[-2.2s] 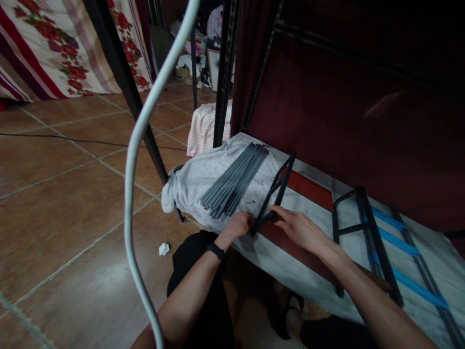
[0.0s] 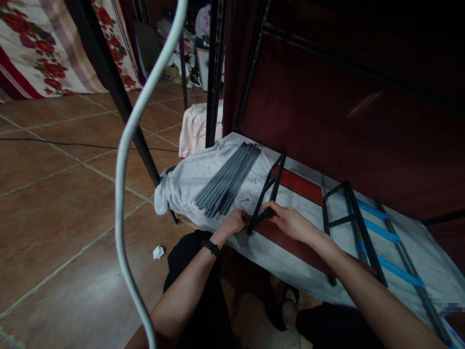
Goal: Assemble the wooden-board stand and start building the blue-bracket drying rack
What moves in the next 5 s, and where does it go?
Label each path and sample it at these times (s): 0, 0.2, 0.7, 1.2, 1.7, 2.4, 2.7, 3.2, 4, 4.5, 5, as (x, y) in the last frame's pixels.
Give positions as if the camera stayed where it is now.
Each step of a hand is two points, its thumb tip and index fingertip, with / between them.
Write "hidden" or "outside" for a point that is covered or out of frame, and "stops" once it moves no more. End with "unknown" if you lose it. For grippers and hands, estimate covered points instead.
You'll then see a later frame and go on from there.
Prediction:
right hand: (271, 218)/(262, 213) (271, 218)/(262, 213) (271, 219)/(262, 209) (272, 219)/(264, 209) (272, 218)/(267, 211) (273, 219)/(265, 204) (272, 220)/(269, 208) (272, 219)/(268, 210) (274, 218)/(268, 214) (274, 217)/(267, 212) (273, 218)/(268, 217)

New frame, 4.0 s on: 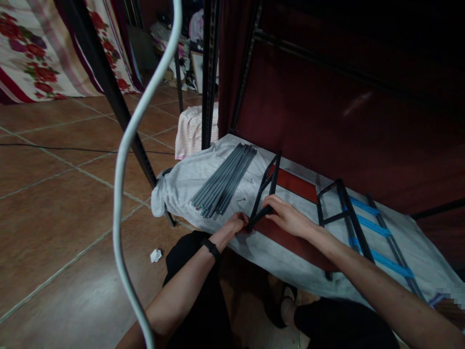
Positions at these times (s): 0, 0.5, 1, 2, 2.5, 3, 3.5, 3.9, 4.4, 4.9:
right hand: (269, 216)/(262, 211) (269, 215)/(261, 210) (268, 216)/(263, 214) (270, 216)/(263, 214) (269, 216)/(260, 210) (269, 217)/(258, 208) (267, 219)/(255, 209) (266, 219)/(254, 210) stops

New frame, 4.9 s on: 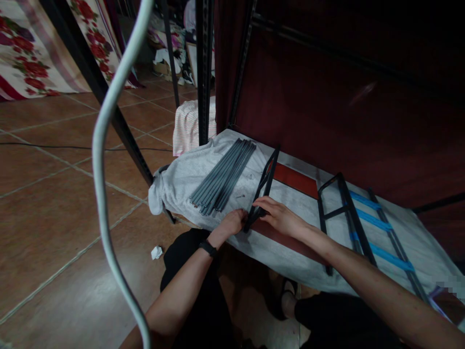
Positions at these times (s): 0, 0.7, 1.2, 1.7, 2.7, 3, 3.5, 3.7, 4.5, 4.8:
small dark screw: (240, 197) (240, 197) (240, 197) (240, 197) (253, 196) (258, 203) (252, 204) (254, 205) (258, 206) (259, 207)
left hand: (243, 224)/(247, 224) (243, 224)/(246, 225) (243, 225)/(247, 225) (242, 226)/(247, 225) (254, 194)/(253, 191) (257, 202)/(256, 200) (253, 204)/(250, 202) (255, 205)/(253, 204) (259, 207)/(257, 204) (261, 207)/(257, 207)
right hand: (262, 216)/(249, 208) (269, 218)/(254, 197) (268, 217)/(256, 199) (269, 217)/(256, 205) (268, 217)/(261, 192) (268, 217)/(260, 193) (267, 215)/(260, 194) (267, 215)/(259, 194) (268, 214)/(264, 212) (268, 214)/(264, 212)

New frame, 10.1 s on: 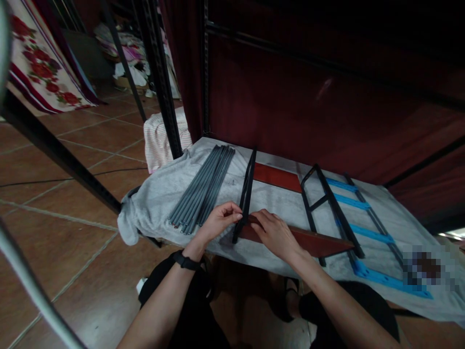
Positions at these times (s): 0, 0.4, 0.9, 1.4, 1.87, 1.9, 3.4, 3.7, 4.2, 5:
left hand: (243, 217)/(240, 216) (243, 216)/(239, 216) (243, 216)/(240, 216) (242, 218)/(240, 216) (243, 216)/(240, 216) (243, 217)/(240, 216) (231, 236)/(235, 234) (232, 235)/(234, 233) (232, 234)/(235, 231) (233, 235)/(241, 228)
right hand: (254, 224)/(250, 221) (256, 225)/(251, 218) (257, 224)/(252, 219) (257, 224)/(252, 219) (257, 225)/(252, 219) (257, 225)/(252, 219) (254, 220)/(239, 211) stops

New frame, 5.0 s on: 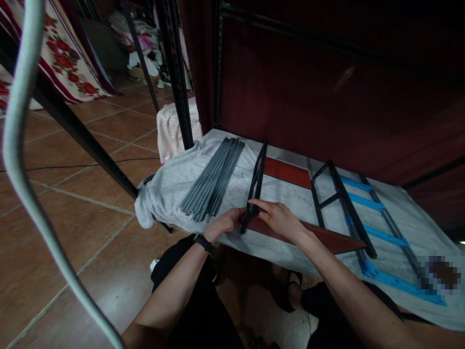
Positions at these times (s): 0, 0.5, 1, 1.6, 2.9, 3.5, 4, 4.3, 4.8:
black metal stand with red-brown wooden boards: (299, 205) (298, 205) (299, 205) (300, 205) (301, 204) (301, 202) (306, 206) (309, 205) (301, 203)
left hand: (240, 226)/(249, 220) (248, 200)/(248, 202) (253, 206)/(247, 210) (252, 208)/(249, 209) (253, 206)/(248, 211) (253, 205)/(247, 209) (251, 200)/(247, 201) (251, 199)/(248, 198) (252, 193)/(253, 192)
right hand: (260, 212)/(247, 202) (260, 214)/(253, 194) (260, 214)/(254, 195) (260, 214)/(254, 194) (272, 219)/(265, 198) (313, 242)/(310, 218) (327, 247)/(325, 223) (384, 259)/(391, 242) (384, 254)/(368, 244)

